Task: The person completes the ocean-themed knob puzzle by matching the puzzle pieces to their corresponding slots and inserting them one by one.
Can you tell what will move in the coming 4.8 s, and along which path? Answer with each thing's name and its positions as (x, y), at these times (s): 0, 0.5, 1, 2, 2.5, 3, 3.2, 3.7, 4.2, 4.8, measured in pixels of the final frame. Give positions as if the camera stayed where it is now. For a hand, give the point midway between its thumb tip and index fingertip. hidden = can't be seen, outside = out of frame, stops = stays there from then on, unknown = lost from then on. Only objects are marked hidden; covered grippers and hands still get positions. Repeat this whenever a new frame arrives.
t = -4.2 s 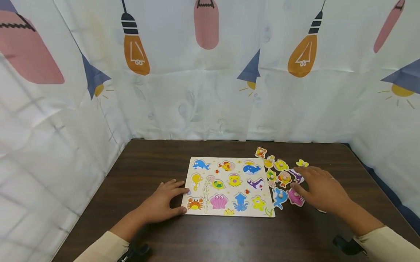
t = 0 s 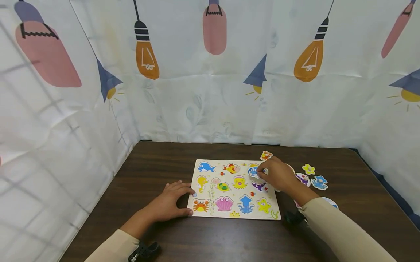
light blue dolphin puzzle piece: (254, 172) (247, 170) (240, 168) (228, 168) (224, 168) (217, 168) (216, 167) (211, 167) (205, 167) (202, 168)
right hand: (252, 176) (244, 173) (237, 171) (225, 171) (220, 170) (214, 169) (212, 169) (207, 168) (203, 168) (198, 169)

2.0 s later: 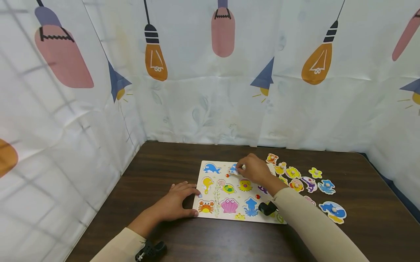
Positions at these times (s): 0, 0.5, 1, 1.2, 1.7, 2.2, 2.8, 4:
light blue dolphin puzzle piece: (234, 170) (230, 169) (223, 169) (222, 169) (216, 168) (211, 168) stops
right hand: (231, 172) (226, 171) (220, 171) (218, 170) (212, 169) (208, 169) (204, 170) (205, 170)

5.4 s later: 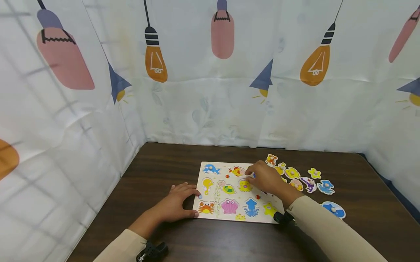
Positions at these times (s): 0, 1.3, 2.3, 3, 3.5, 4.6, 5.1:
orange and yellow fish puzzle piece: (296, 185) hidden (295, 187) (293, 182) (284, 179) (262, 173) (256, 173)
right hand: (239, 181) (278, 184) (290, 190) (290, 187) (281, 183) (258, 176) (251, 174)

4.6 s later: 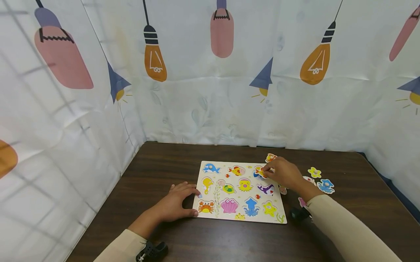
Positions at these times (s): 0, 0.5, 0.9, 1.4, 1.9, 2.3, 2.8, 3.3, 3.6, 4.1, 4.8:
orange and yellow fish puzzle piece: (262, 172) (256, 172) (251, 171) (245, 170) (238, 171) stops
right hand: (258, 175) (251, 173) (246, 172) (240, 172) (235, 172) (232, 173) (229, 172) (229, 173) (230, 174) (240, 174) (256, 178)

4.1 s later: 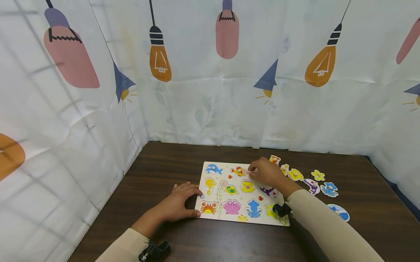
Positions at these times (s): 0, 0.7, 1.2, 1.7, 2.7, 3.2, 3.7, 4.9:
blue whale puzzle piece with yellow spout: (337, 212) (337, 212) (337, 212) (337, 212) (337, 212) (337, 212) (334, 212) (329, 204)
right hand: (243, 175) (259, 180) (275, 182) (291, 185) (313, 197) (326, 205) (333, 212) (328, 209)

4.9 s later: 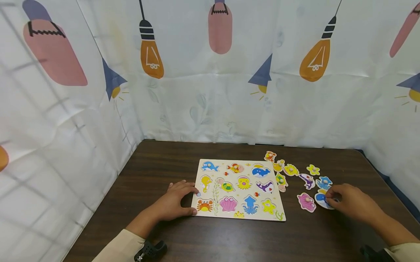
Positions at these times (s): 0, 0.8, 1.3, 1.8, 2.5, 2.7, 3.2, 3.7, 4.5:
blue whale puzzle piece with yellow spout: (325, 199) (304, 187) (295, 183) (285, 179) (277, 176) (274, 174) (268, 173) (264, 172) (259, 171)
right hand: (324, 204) (303, 191) (292, 187) (283, 183) (273, 177) (271, 176) (265, 175) (260, 174) (254, 173)

